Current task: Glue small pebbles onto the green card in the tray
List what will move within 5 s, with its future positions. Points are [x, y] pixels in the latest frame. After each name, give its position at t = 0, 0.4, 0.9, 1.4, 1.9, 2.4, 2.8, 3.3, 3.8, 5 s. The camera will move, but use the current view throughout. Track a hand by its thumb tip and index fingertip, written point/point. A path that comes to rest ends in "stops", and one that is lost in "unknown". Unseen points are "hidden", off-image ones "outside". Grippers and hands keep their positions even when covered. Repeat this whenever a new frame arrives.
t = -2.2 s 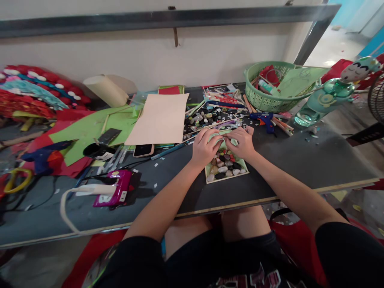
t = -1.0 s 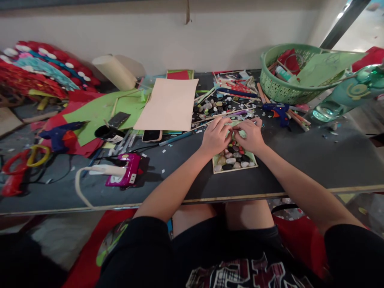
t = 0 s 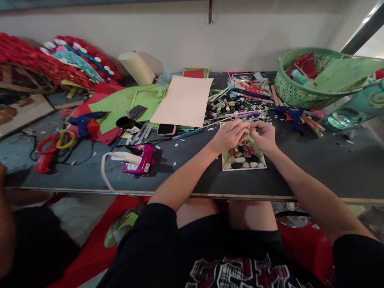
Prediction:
small dark pebble: hidden hidden hidden hidden hidden hidden [227, 112] [230, 120] [236, 122] [241, 123]
left hand: [242, 133]/[246, 131] [234, 123]/[236, 124] [234, 125]/[238, 128] [216, 110]/[220, 105] [222, 107]/[227, 102] [231, 106]/[232, 104] [227, 106]/[231, 111] [230, 116]/[232, 122] [238, 126]/[240, 122] [241, 126]/[243, 120]
right hand: [253, 128]/[250, 129] [247, 131]/[244, 130] [244, 128]/[244, 129] [254, 122]/[253, 119] [252, 123]/[252, 118] [251, 124]/[250, 119] [246, 131]/[242, 121] [246, 127]/[246, 118] [238, 124]/[240, 116] [241, 124]/[243, 117]

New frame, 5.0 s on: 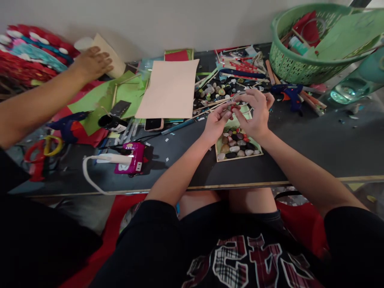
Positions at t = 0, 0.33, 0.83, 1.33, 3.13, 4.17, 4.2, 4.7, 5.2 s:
thin roll of tape: [241, 105] [240, 105] [239, 105] [239, 104] [236, 108] [229, 98] [227, 96] [227, 95] [224, 98]
small dark pebble: [233, 108] [232, 109] [232, 109] [231, 110] hidden [232, 115] [231, 113] [229, 112] [227, 112]
left hand: [233, 111]/[236, 104] [234, 113]/[236, 106] [235, 112]/[237, 111] [232, 111]/[233, 116] [238, 123]/[236, 120] [234, 119]/[235, 112] [234, 118]/[234, 110] [232, 116]/[231, 108] [230, 115]/[228, 109]
right hand: [232, 109]/[235, 100] [233, 109]/[234, 99] [232, 109]/[235, 88] [235, 109]/[233, 90] [257, 91]/[269, 80] [259, 98]/[254, 85] [259, 97]/[255, 84] [262, 99]/[270, 67] unknown

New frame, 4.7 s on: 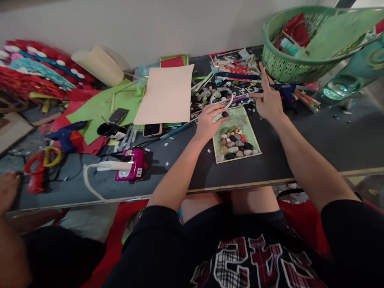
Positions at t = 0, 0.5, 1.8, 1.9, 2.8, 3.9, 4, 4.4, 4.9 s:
thin roll of tape: [221, 98] [219, 101] [178, 103] stops
small dark pebble: [225, 114] [223, 115] [218, 111] [223, 123] [225, 124] [235, 126] [234, 126] [232, 125] hidden
left hand: [228, 119]/[226, 111] [226, 118]/[224, 111] [218, 115]/[219, 109] [224, 124]/[226, 118] [222, 126]/[228, 124] [229, 123]/[239, 127] [228, 123]/[238, 128] [228, 123]/[237, 126] [232, 123]/[242, 126]

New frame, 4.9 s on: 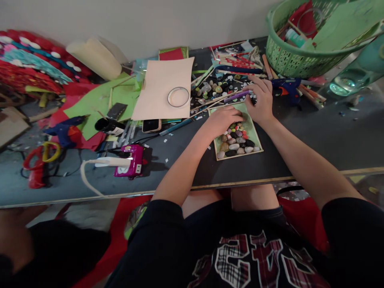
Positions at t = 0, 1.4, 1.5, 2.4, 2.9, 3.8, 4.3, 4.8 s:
small dark pebble: hidden [231, 109] [232, 109] [231, 107] [231, 110] [229, 109] [238, 123] [239, 122]
left hand: [234, 119]/[244, 121] [232, 109]/[234, 106] [233, 110]/[235, 107] [232, 110]/[234, 106] [230, 111]/[234, 109] [227, 111]/[233, 107] [233, 118]/[245, 122] [234, 121]/[244, 119]
right hand: [245, 97]/[240, 89] [240, 125]/[231, 105] [240, 125]/[229, 106] [238, 125]/[229, 102] [239, 126]/[232, 94] [241, 123]/[232, 106] [264, 87]/[262, 78] [256, 94]/[256, 82]

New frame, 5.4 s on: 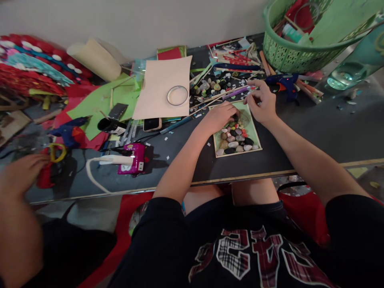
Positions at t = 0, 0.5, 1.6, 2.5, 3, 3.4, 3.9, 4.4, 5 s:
small dark pebble: [235, 117] [231, 101] [231, 104] stops
left hand: [234, 117]/[238, 117] [229, 99]/[235, 96] [231, 106]/[235, 100] stops
right hand: [244, 96]/[244, 85] [239, 100]/[236, 103] [233, 104]/[240, 104] [231, 108]/[233, 87] [230, 109]/[232, 89] stops

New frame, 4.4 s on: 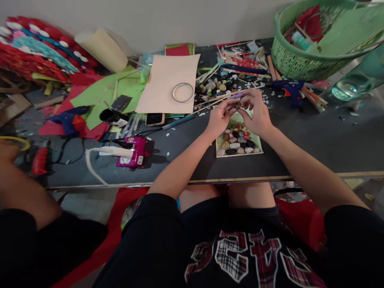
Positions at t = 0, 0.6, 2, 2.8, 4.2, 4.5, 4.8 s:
small dark pebble: [237, 106] [237, 107] [238, 107] [241, 113] [240, 119] stops
left hand: [237, 108]/[239, 102] [238, 109]/[239, 102] [238, 108]/[241, 104] [243, 116]/[248, 108] [235, 110]/[236, 113] [232, 112]/[236, 114] [232, 114]/[236, 114]
right hand: [235, 111]/[238, 94] [235, 111]/[238, 94] [238, 101]/[240, 113] [241, 114]/[240, 110] [240, 120]/[235, 118] [240, 120]/[239, 118] [240, 119]/[240, 119]

